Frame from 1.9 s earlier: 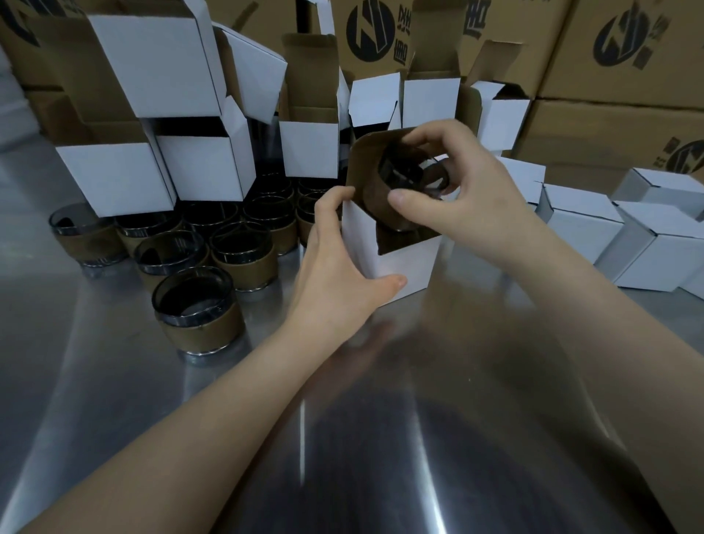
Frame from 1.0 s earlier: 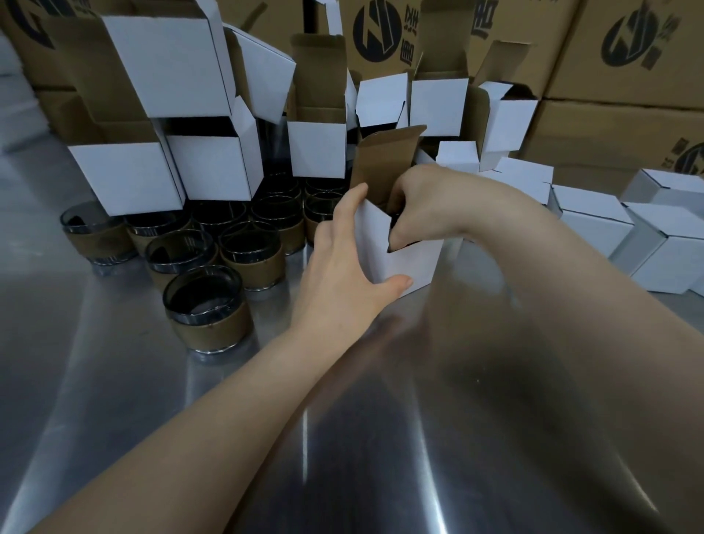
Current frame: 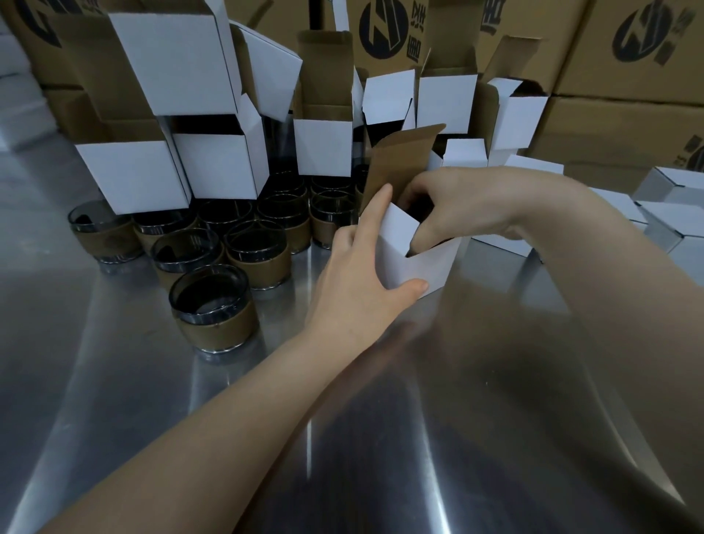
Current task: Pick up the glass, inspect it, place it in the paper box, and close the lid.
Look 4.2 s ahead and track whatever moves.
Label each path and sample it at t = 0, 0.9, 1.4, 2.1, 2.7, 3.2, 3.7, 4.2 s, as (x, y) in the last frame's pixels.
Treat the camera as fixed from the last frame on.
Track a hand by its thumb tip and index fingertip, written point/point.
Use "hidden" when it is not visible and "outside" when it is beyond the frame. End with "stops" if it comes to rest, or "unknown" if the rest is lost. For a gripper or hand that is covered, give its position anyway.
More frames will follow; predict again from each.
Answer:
small white paper box: (416, 252) (396, 258) (392, 257) (396, 255) (395, 254) (394, 254) (395, 255) (458, 231)
left hand: (426, 277)/(383, 180) (392, 240)/(369, 195) (386, 241)/(375, 192) (387, 234)/(401, 207) (392, 242)/(406, 232) (400, 230)/(410, 235) (373, 220)/(394, 198) (370, 245)/(399, 243)
right hand: (404, 252)/(405, 226) (411, 223)/(415, 196) (438, 209)/(405, 196) (422, 220)/(416, 197) (420, 231)/(418, 236) (406, 242)/(415, 241) (376, 256)/(404, 230) (448, 216)/(458, 192)

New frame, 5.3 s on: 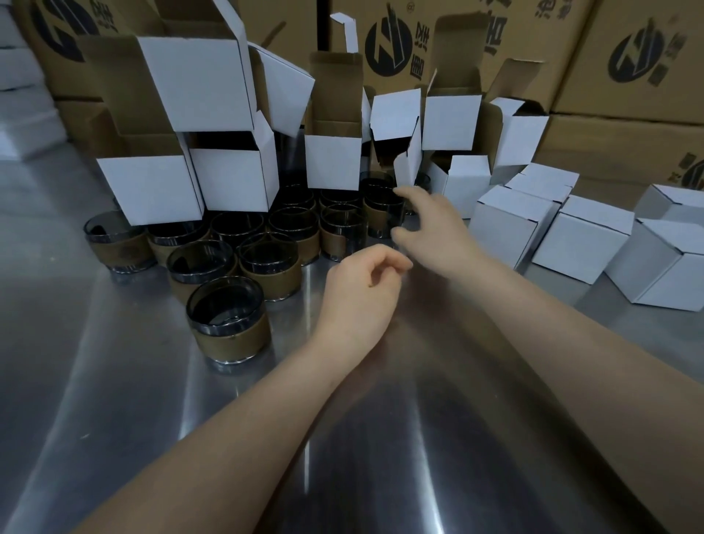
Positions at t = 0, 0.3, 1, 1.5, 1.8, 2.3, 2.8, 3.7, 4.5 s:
dark glass with brown sleeve: (384, 212) (388, 214) (408, 223) (425, 225) (436, 228) (442, 230) (448, 233) (430, 230) (427, 236)
left hand: (385, 271)/(411, 265) (383, 268)/(409, 260) (406, 256)/(360, 206) (401, 265)/(367, 206) (422, 261)/(372, 194) (419, 272)/(371, 207) (392, 263)/(372, 204) (382, 263)/(358, 212) (409, 257)/(355, 210)
right hand: (395, 228)/(392, 187) (382, 225)/(389, 208) (398, 244)/(405, 213) (376, 266)/(386, 195) (373, 269)/(386, 194) (382, 255)/(391, 194) (380, 258)/(416, 181) (384, 261)/(403, 181) (386, 254)/(411, 176)

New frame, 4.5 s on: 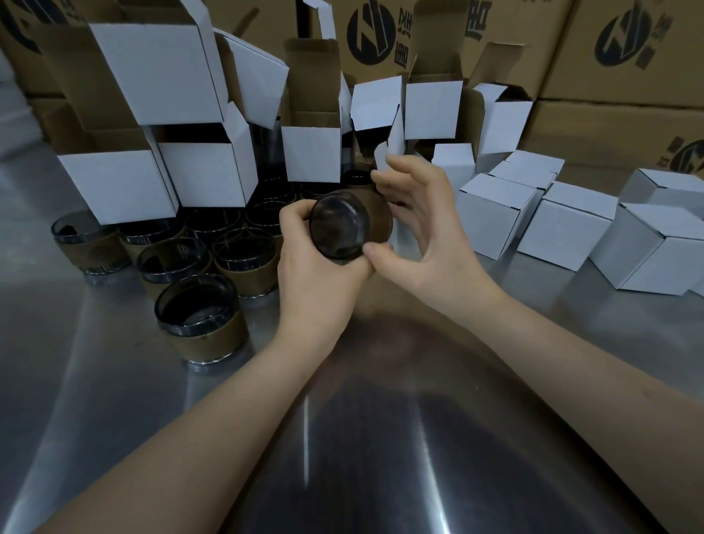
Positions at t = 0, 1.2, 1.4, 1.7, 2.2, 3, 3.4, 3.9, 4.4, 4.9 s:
dark glass with brown sleeve: (350, 222) (360, 228) (360, 216) (357, 214) (372, 217) (355, 208) (356, 208) (368, 227) (372, 234) (392, 140)
left hand: (387, 249)/(330, 202) (391, 260)/(341, 206) (383, 238)/(339, 193) (333, 204)/(353, 211) (330, 206)/(348, 221) (366, 217)/(369, 208) (329, 209)/(362, 209) (340, 197)/(385, 208) (332, 201)/(377, 214) (322, 225)/(352, 230)
right hand: (363, 247)/(385, 165) (377, 263)/(378, 167) (382, 228)/(392, 165) (389, 218)/(375, 183) (380, 223)/(365, 211) (378, 220)/(379, 188) (382, 211)/(363, 196) (353, 252)/(371, 208) (364, 242)/(356, 219) (385, 134)/(385, 135)

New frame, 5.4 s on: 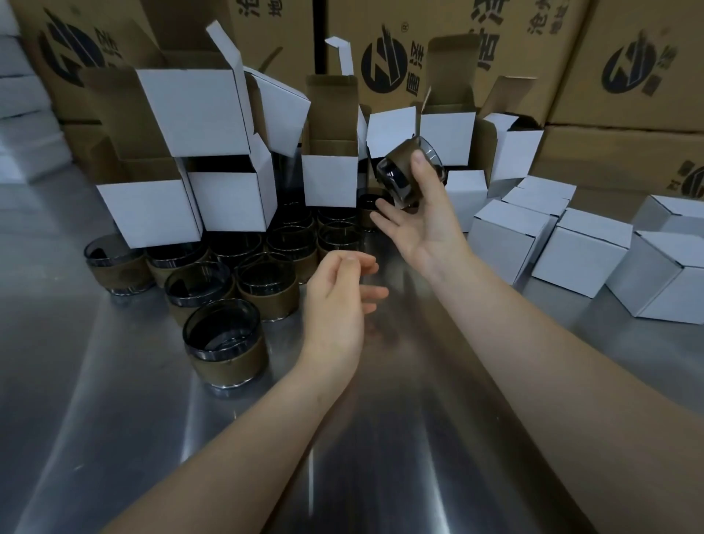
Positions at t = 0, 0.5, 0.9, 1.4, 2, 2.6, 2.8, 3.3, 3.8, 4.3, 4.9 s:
dark glass with brown sleeve: (410, 173) (430, 157) (462, 135) (420, 160) (413, 178) (405, 207) (406, 219) (400, 237) hidden hidden hidden
small white paper box: (391, 134) (393, 141) (410, 190) (425, 267) (411, 295) (415, 299) (416, 300) (414, 298) (422, 296) (429, 297) (419, 300)
left hand: (349, 258)/(378, 260) (351, 259)/(377, 258) (364, 271)/(372, 246) (422, 272)/(382, 204) (419, 274)/(373, 232) (415, 279)/(371, 230) (420, 283)/(373, 231) (422, 283)/(371, 224) (443, 294)/(385, 219) (440, 296)/(396, 226) (393, 257)/(395, 236)
right hand: (403, 160)/(405, 167) (415, 146)/(429, 140) (433, 141)/(460, 106) (393, 153)/(405, 130) (406, 182)/(395, 139) (399, 232)/(399, 163) (400, 254)/(396, 180) (398, 266)/(391, 202) (410, 278)/(405, 250) (414, 285)/(408, 255) (423, 243)/(396, 227)

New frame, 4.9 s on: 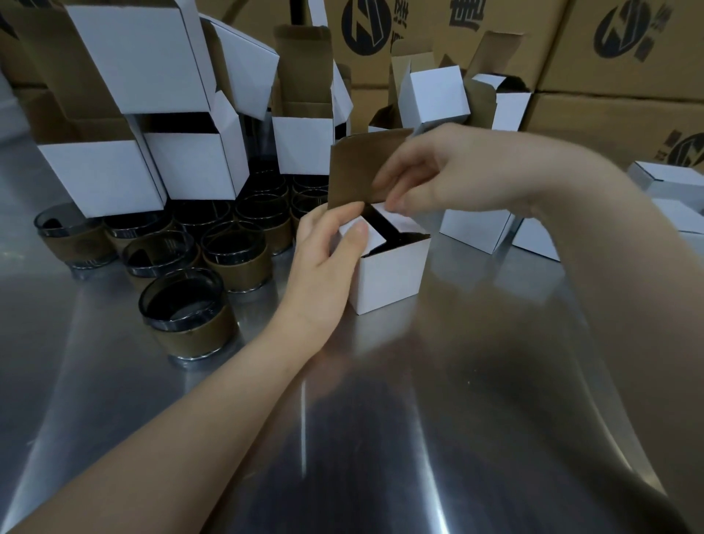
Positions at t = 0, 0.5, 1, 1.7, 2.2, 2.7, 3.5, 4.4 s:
small white paper box: (383, 262) (364, 256) (369, 256) (371, 258) (372, 257) (368, 254) (436, 240) (495, 244)
left hand: (365, 222)/(368, 201) (343, 227)/(334, 177) (386, 229)/(357, 201) (373, 234)/(376, 211) (358, 216)/(377, 216) (362, 235)/(367, 194) (358, 237)/(376, 237) (358, 245)/(377, 248)
right hand: (396, 208)/(368, 191) (390, 127)/(385, 152) (382, 213)/(369, 200) (380, 232)/(377, 212) (375, 213)/(375, 223) (373, 228)/(361, 189) (418, 233)/(431, 189) (465, 232)/(455, 190)

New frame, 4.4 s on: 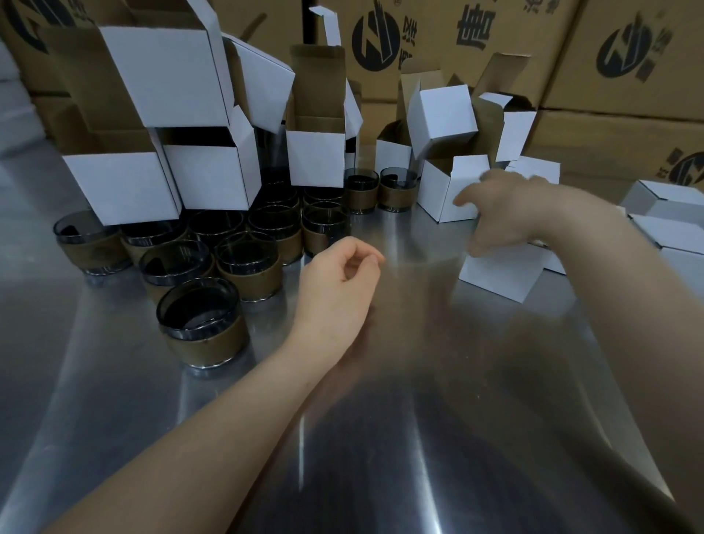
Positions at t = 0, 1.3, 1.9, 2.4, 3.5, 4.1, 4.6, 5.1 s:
small white paper box: (505, 260) (515, 248) stops
dark glass with brown sleeve: (326, 226) (350, 230) (349, 230) (345, 223) (363, 247) (367, 241) (370, 240) (362, 231)
left hand: (369, 258)/(388, 261) (369, 254)/(326, 207) (361, 263)/(333, 208) (360, 260)/(324, 205) (396, 269)/(346, 217) (404, 266)/(347, 205) (403, 272)/(355, 210) (396, 264)/(346, 204)
right hand: (474, 247)/(463, 205) (339, 245)/(364, 212) (336, 256)/(353, 197) (334, 265)/(347, 188) (359, 227)/(346, 218) (403, 187)/(364, 221) (414, 179)/(381, 198) (390, 190)/(356, 202)

